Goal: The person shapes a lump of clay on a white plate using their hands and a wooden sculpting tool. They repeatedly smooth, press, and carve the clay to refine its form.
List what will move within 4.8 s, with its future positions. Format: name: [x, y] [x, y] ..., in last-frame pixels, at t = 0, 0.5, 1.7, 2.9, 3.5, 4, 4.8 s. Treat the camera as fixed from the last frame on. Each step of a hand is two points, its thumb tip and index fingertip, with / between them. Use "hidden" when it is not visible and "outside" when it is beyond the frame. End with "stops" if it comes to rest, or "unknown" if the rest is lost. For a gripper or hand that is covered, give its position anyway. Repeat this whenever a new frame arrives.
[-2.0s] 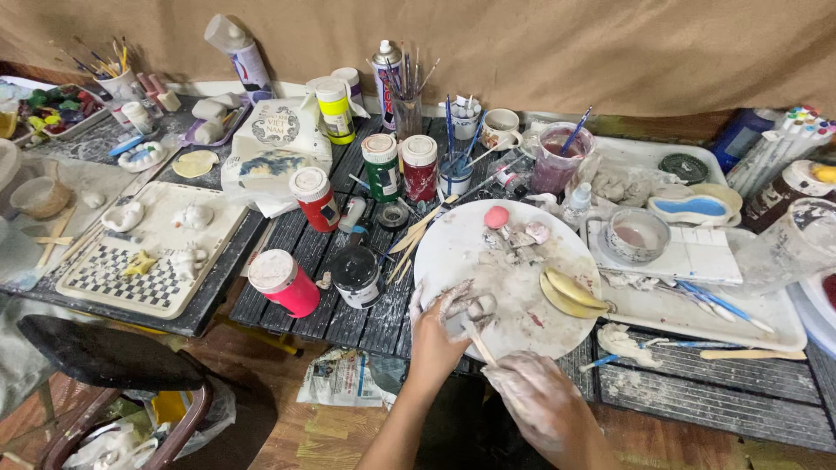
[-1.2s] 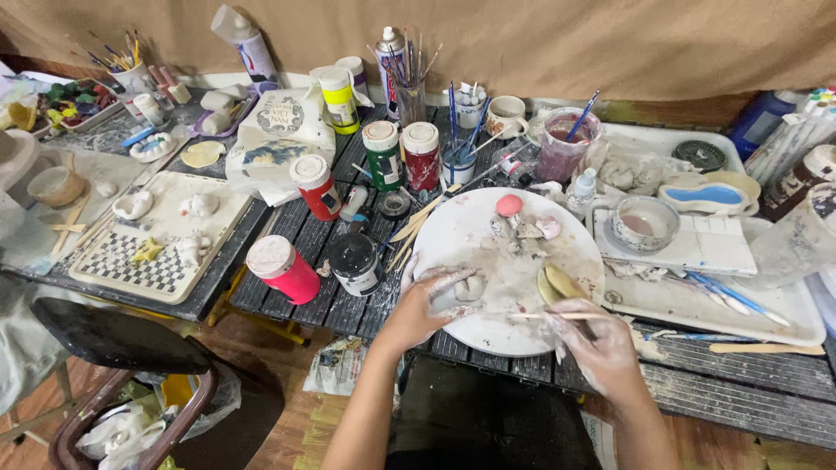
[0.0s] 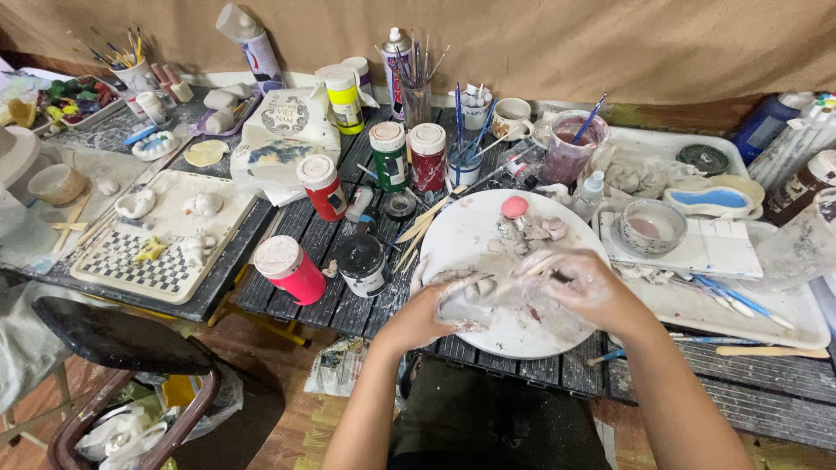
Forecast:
gray heart-shaped clay lump: [478, 289] [480, 289] [478, 290] [514, 304] [502, 310] [498, 308] [491, 308]
wooden sculpting tool: [529, 270] [517, 279] [541, 303] stops
folded yellow sponge: [579, 288] [579, 288] [579, 288] [579, 288] [579, 288] [578, 282] [578, 330]
left hand: [469, 331]/[475, 277] [462, 331]/[473, 277] [475, 312]/[473, 264] [492, 341]/[480, 286] [477, 297]/[514, 279] [473, 297]/[500, 275] [463, 296]/[496, 278]
right hand: [528, 289]/[517, 283] [521, 292]/[513, 281] [560, 331]/[557, 288] [544, 321]/[545, 301] [527, 318]/[523, 292] [585, 295]/[592, 264] [594, 332]/[587, 297]

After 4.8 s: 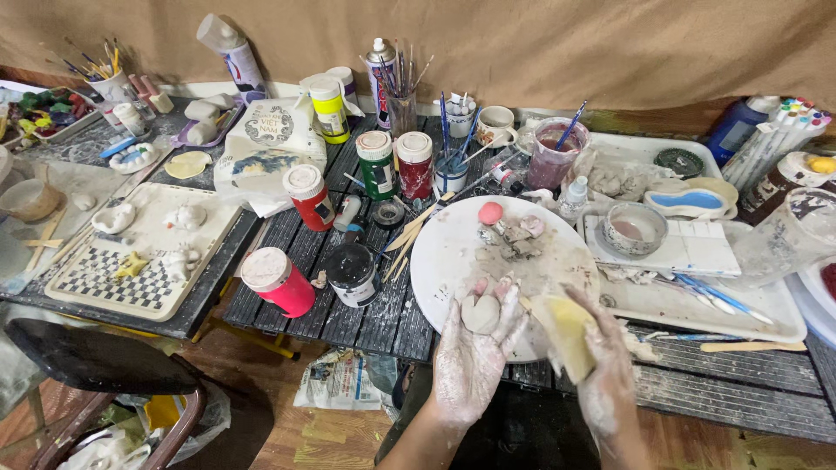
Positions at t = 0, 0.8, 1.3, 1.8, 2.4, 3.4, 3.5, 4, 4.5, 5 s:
gray heart-shaped clay lump: [481, 313] [487, 322] [487, 319] [497, 311] [495, 311] [498, 311] [499, 311] [500, 313] [498, 315] [501, 322]
folded yellow sponge: [566, 332] [516, 337] [511, 362] [500, 348] [514, 323] [520, 329] [513, 353] [522, 343] [530, 337] [564, 349]
left hand: [453, 301]/[485, 283] [463, 307]/[504, 290] [459, 308]/[490, 284] [468, 305]/[497, 280] [472, 301]/[498, 278] [471, 302]/[501, 281] [469, 304]/[499, 282] [468, 303]/[499, 279] [473, 303]/[498, 278] [477, 303]/[498, 277]
right hand: [582, 333]/[573, 299] [520, 351]/[523, 337] [517, 374]/[519, 361] [519, 360]/[501, 342] [531, 346]/[520, 325] [532, 349]/[526, 337] [531, 360]/[528, 349] [536, 363]/[530, 350] [538, 354]/[534, 349] [559, 361]/[565, 342]

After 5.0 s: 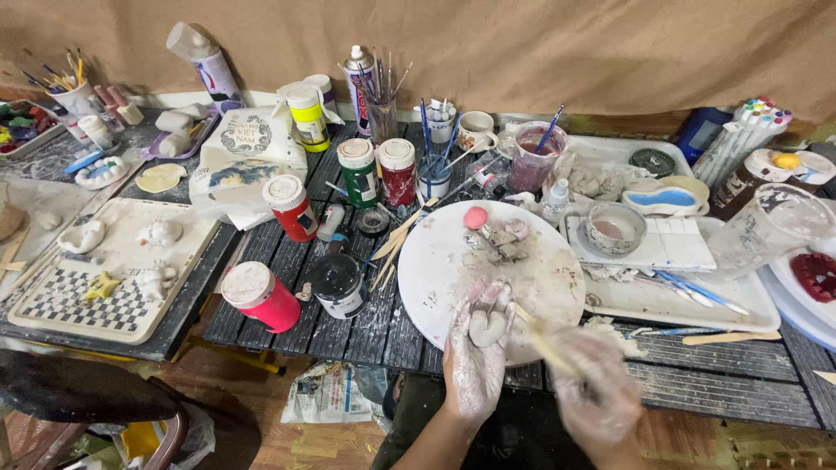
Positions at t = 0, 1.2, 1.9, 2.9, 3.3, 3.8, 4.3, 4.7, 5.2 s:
gray heart-shaped clay lump: [487, 326] [503, 327] [489, 328] [492, 327] [493, 327] [493, 331] [491, 327] [482, 316] [480, 311]
folded yellow sponge: [551, 352] [529, 353] [536, 318] [521, 352] [515, 335] [520, 333] [526, 314] [507, 321] [487, 317]
left hand: [462, 308]/[482, 281] [491, 311]/[478, 280] [465, 305]/[488, 294] [469, 302]/[494, 282] [471, 306]/[493, 288] [473, 313]/[493, 296] [464, 304]/[480, 282] [460, 303]/[466, 277] [463, 307]/[459, 282]
right hand: [545, 363]/[551, 344] [542, 359]/[549, 333] [535, 335]/[541, 301] [524, 363]/[516, 338] [539, 343]/[528, 325] [540, 338]/[522, 324] [547, 318]/[530, 304] [529, 347]/[516, 312] [532, 349]/[506, 329]

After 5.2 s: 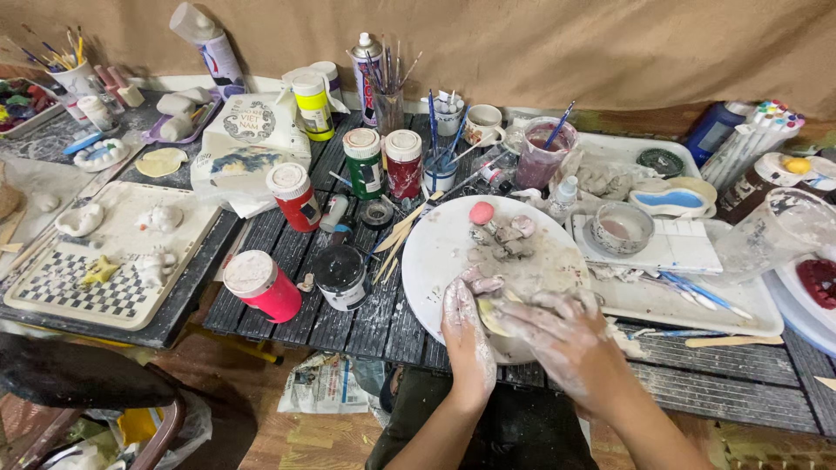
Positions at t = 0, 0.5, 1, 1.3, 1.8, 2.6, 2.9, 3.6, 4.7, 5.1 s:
gray heart-shaped clay lump: [486, 308] [489, 312] [476, 317] [484, 321] [498, 330] [504, 330] [503, 329] [506, 331] [444, 294] [468, 307]
wooden sculpting tool: [524, 305] [524, 305] [524, 305] [524, 305] [524, 305] [524, 305] [524, 305] [524, 305] [544, 319] [545, 342]
folded yellow sponge: [496, 315] [504, 345] [536, 292] [549, 283] stops
left hand: [469, 304]/[465, 279] [468, 298]/[477, 278] [442, 295]/[459, 272] [425, 315]/[448, 274] [459, 298]/[512, 294] [473, 313]/[525, 311] [483, 321]/[511, 315] [485, 326]/[512, 322] [421, 293]/[449, 273] [439, 301]/[473, 285]
right hand: [539, 348]/[513, 327] [535, 368]/[511, 342] [531, 320]/[540, 280] [488, 355]/[504, 297] [504, 355]/[506, 308] [510, 353]/[518, 299] [506, 354]/[516, 300] [511, 355]/[519, 304] [567, 334]/[566, 318] [578, 353]/[574, 338]

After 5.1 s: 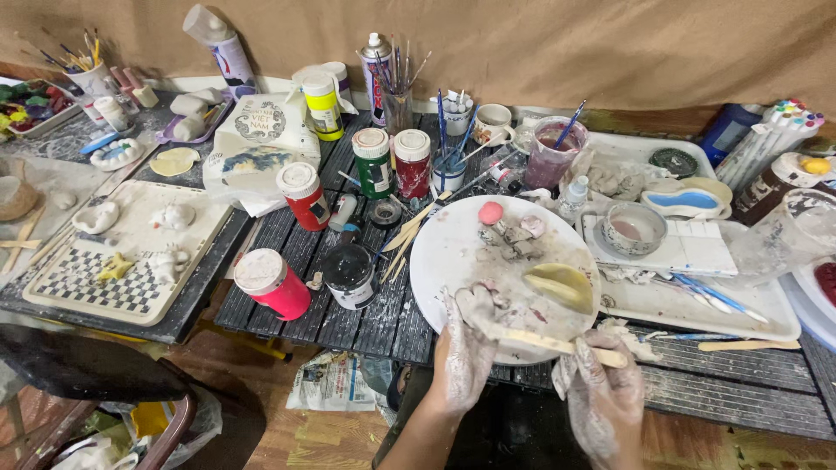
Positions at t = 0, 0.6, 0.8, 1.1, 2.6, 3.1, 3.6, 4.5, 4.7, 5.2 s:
gray heart-shaped clay lump: [475, 307] [486, 313] [486, 313] [487, 316] [485, 315] [491, 317] stops
wooden sculpting tool: [554, 345] [548, 340] [558, 335] [572, 332] [572, 323] [569, 327] [557, 320] [568, 320] [598, 331] [552, 364]
left hand: [446, 301]/[481, 285] [457, 309]/[493, 281] [459, 309]/[496, 283] [461, 312]/[499, 287] [458, 311]/[490, 287] [463, 309]/[502, 292] [465, 311]/[504, 298] [463, 312]/[505, 294] stops
right hand: [587, 355]/[584, 340] [557, 349]/[554, 333] [568, 338]/[559, 327] [573, 339]/[571, 329] [589, 337]/[588, 321] [591, 322]/[587, 312] [579, 299]/[564, 310] [587, 297]/[580, 310] [611, 326]/[605, 331] [565, 363]/[565, 359]

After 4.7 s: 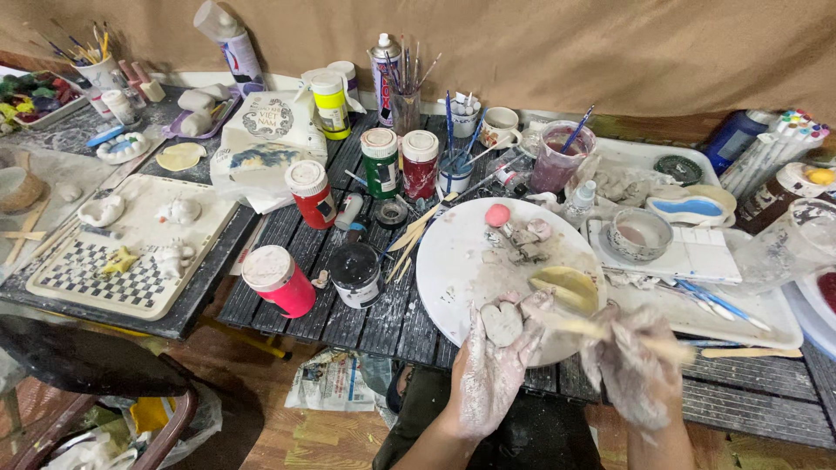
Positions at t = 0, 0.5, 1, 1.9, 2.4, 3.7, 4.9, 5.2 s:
wooden sculpting tool: [607, 334] [560, 366] [573, 348] [557, 363] [561, 369] [585, 362] [597, 373] [580, 366]
left hand: [472, 312]/[514, 289] [472, 316]/[511, 291] [467, 315]/[504, 293] [473, 316]/[512, 291] [475, 316]/[513, 293] [474, 323]/[507, 293] [476, 321]/[518, 295] [477, 331]/[516, 308]
right hand: [621, 329]/[614, 334] [573, 365]/[573, 362] [581, 353]/[577, 352] [569, 365]/[572, 359] [571, 374]/[577, 366] [589, 370]/[589, 371] [613, 376]/[615, 378] [593, 376]/[599, 372]

